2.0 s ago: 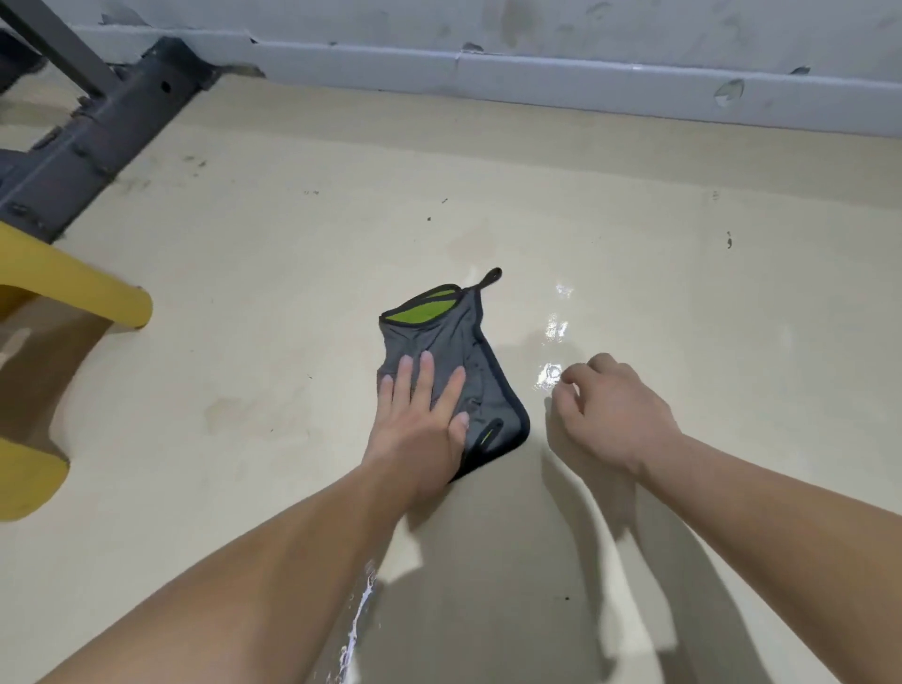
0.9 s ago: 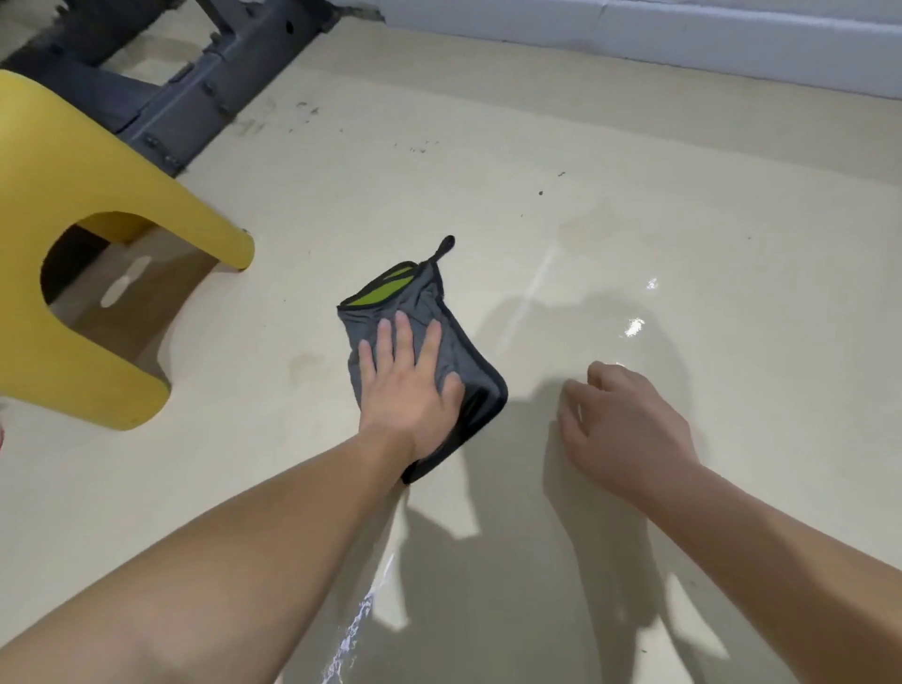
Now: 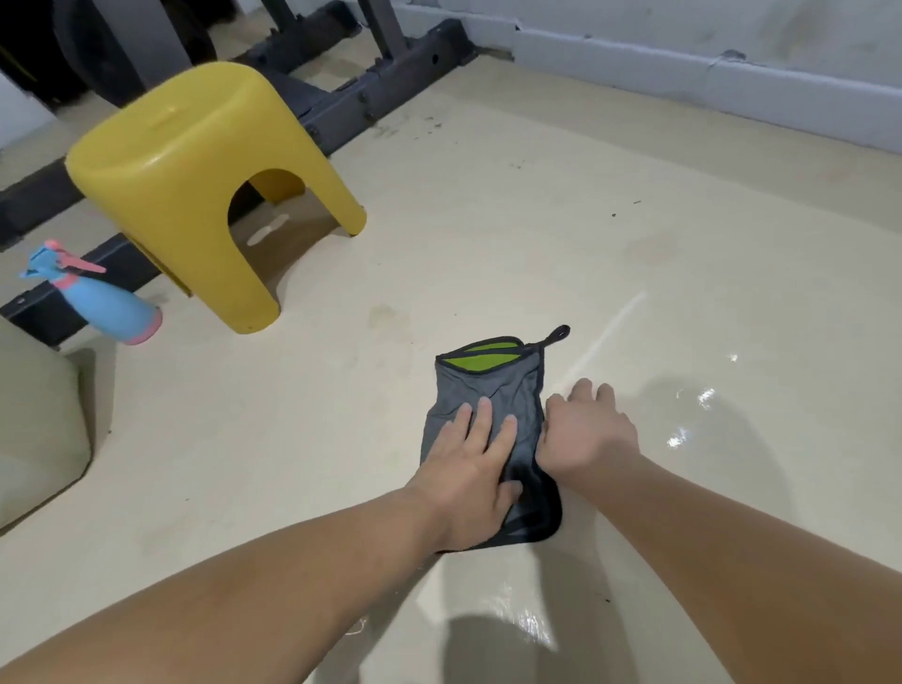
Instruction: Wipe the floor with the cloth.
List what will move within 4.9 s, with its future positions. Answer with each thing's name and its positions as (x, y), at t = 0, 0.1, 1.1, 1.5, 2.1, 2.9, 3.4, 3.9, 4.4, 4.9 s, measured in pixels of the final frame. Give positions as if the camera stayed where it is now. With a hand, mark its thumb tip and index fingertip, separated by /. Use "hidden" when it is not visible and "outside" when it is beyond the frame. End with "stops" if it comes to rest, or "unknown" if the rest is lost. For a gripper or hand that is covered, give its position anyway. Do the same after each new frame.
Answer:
gray and green cleaning cloth: (489, 443) (488, 445) (345, 316) (313, 365) (382, 400) (543, 616) (556, 670) (543, 634) (386, 504) (230, 509)
left hand: (515, 479)/(508, 412) (525, 473)/(515, 407) (359, 330)/(359, 295) (313, 387)/(327, 350) (411, 439)/(409, 389) outside/(572, 628) outside/(550, 632) outside/(599, 628) (383, 555)/(411, 494) (219, 570)/(251, 509)
right hand: (553, 431)/(560, 415) (553, 429)/(557, 423) (406, 358)/(410, 352) (383, 363)/(396, 367) (428, 371)/(436, 347) (648, 650)/(651, 653) (627, 678)/(637, 650) outside/(614, 637) (425, 505)/(444, 492) (237, 505)/(257, 500)

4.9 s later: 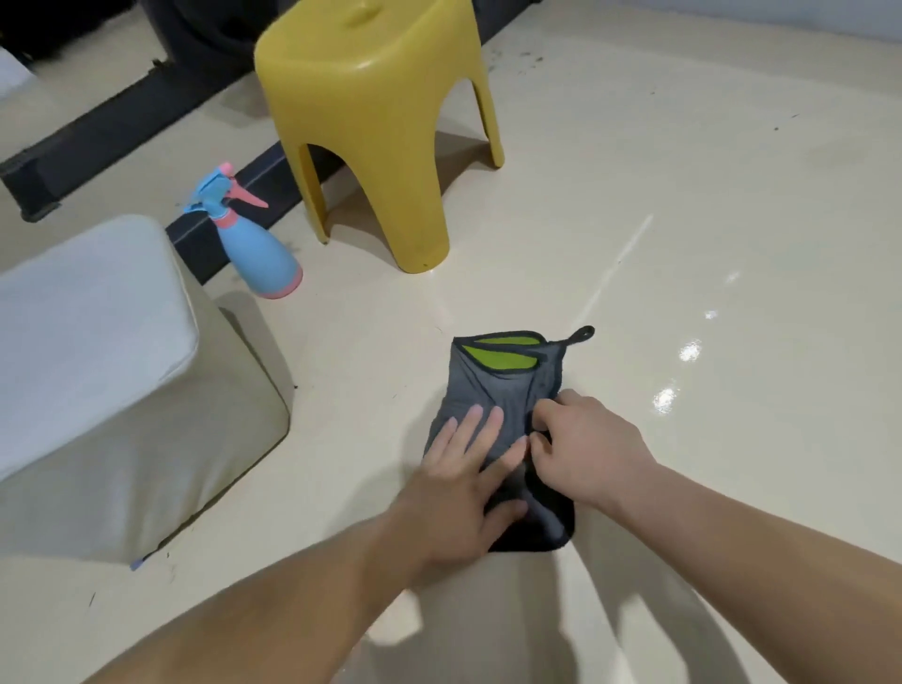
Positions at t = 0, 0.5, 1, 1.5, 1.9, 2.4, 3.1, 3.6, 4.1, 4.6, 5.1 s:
gray and green cleaning cloth: (502, 440) (462, 445) (880, 584) outside outside outside outside outside hidden hidden hidden
left hand: (520, 499)/(520, 438) (510, 495)/(478, 443) outside outside outside outside outside unknown
right hand: (533, 427)/(538, 424) (566, 447)/(557, 440) outside outside outside outside outside outside unknown

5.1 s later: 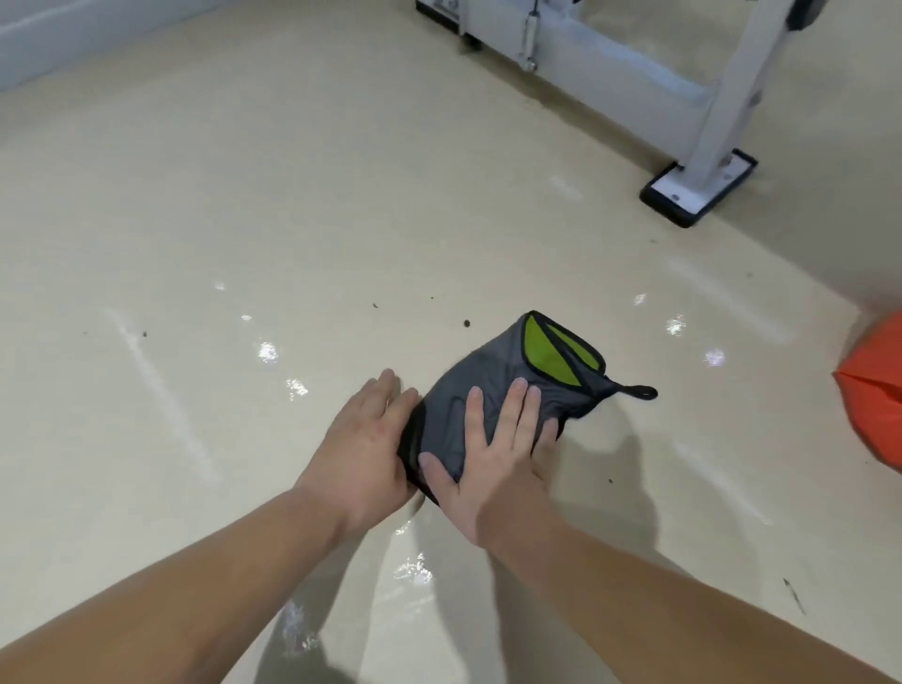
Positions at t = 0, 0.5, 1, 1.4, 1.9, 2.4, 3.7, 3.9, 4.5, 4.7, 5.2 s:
gray and green cleaning cloth: (500, 406) (410, 504) outside (468, 668) (570, 565) (802, 647) outside outside outside outside (574, 623)
left hand: (419, 472)/(419, 415) (270, 508)/(305, 428) (349, 630)/(403, 576) outside/(395, 664) (479, 639)/(485, 538) outside/(682, 637) outside outside outside outside outside/(506, 611)
right hand: (430, 453)/(480, 396) (359, 573)/(410, 488) outside/(500, 664) outside/(493, 605) (516, 588)/(557, 509) (732, 671)/(782, 602) outside outside outside outside outside/(550, 631)

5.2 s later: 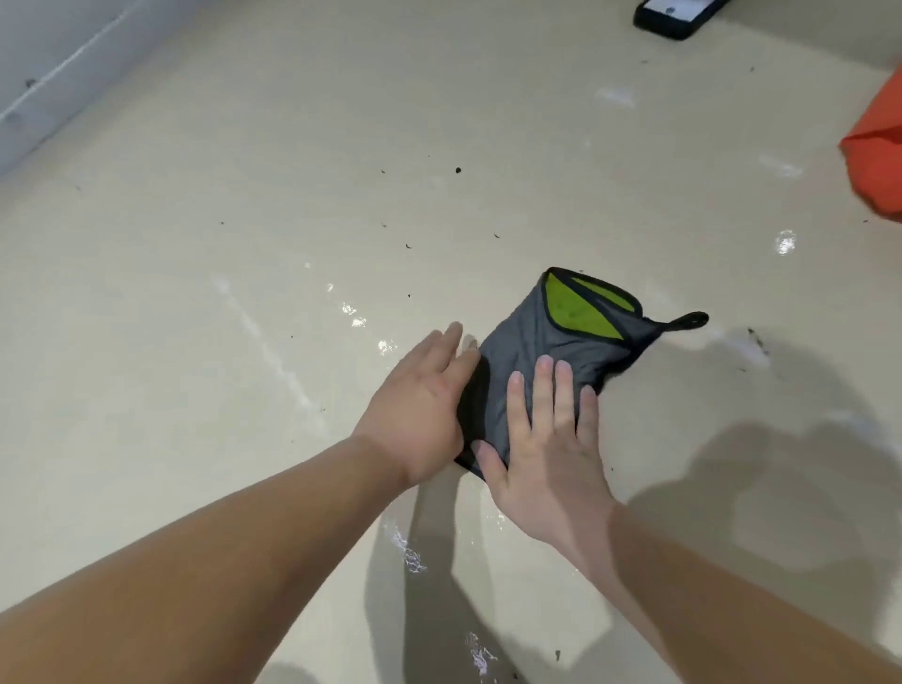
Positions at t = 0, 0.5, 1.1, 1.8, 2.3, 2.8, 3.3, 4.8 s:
gray and green cleaning cloth: (541, 369) (495, 417) (293, 390) (267, 556) (242, 572) (274, 563) (526, 542) outside
left hand: (447, 411)/(473, 345) (509, 453)/(500, 390) (307, 417)/(292, 361) (272, 641)/(275, 558) (239, 564)/(265, 547) (214, 567)/(244, 531) (294, 639)/(325, 576) outside
right hand: (485, 444)/(524, 383) (542, 450)/(543, 437) (337, 516)/(331, 423) (268, 605)/(300, 591) (220, 630)/(256, 572) (223, 602)/(285, 519) (454, 585)/(532, 488) outside

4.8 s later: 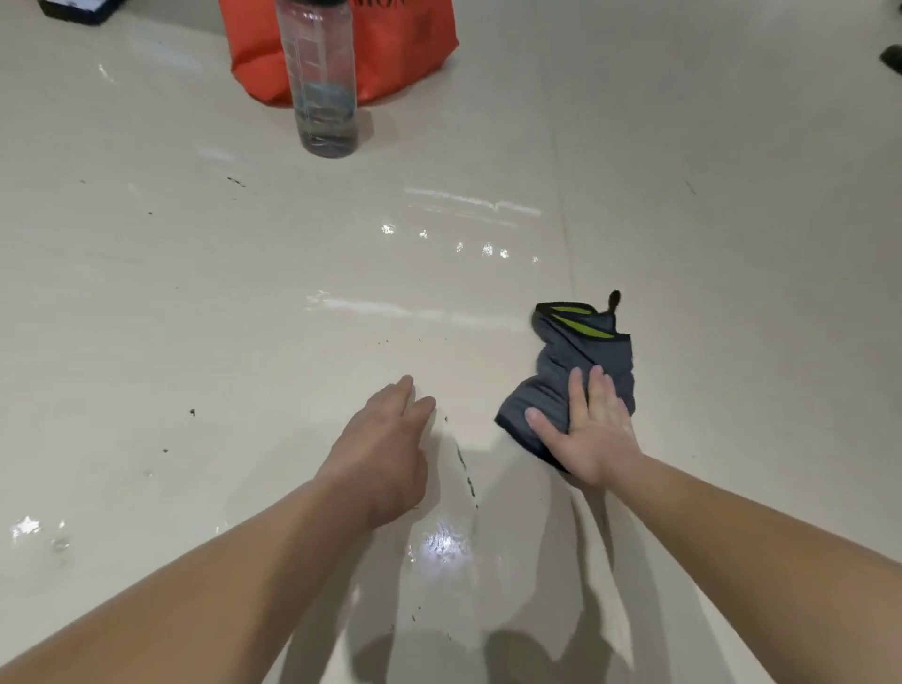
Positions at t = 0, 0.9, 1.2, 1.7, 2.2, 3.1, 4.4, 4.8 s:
gray and green cleaning cloth: (574, 384) (215, 496) (234, 487) outside outside outside outside outside
left hand: (412, 442)/(428, 391) (152, 491)/(155, 458) (279, 513)/(281, 455) outside outside outside outside outside
right hand: (532, 413)/(579, 370) (231, 492)/(235, 450) (285, 444)/(275, 437) (77, 481)/(67, 467) (130, 508)/(122, 499) outside outside outside

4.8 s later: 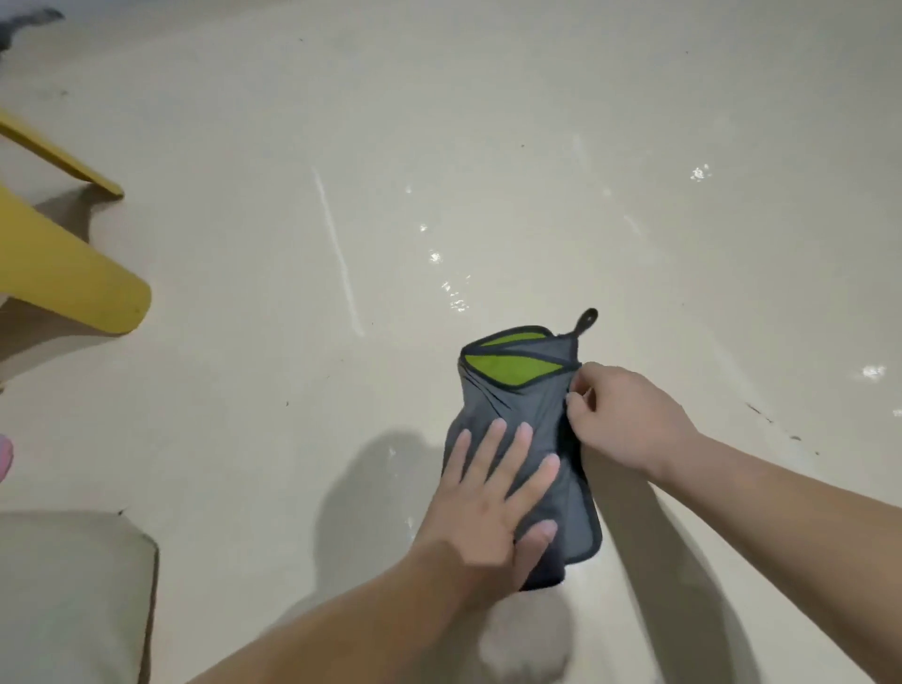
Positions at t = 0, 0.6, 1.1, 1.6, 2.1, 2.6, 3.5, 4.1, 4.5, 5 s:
gray and green cleaning cloth: (520, 456) (407, 443) (636, 393) (792, 648) outside outside outside outside outside outside
left hand: (544, 517)/(549, 455) (455, 470)/(429, 417) (686, 451)/(673, 391) outside outside/(836, 660) outside outside outside outside outside
right hand: (575, 394)/(577, 402) (502, 388)/(498, 390) (749, 415)/(750, 419) outside outside/(814, 605) outside outside outside outside outside

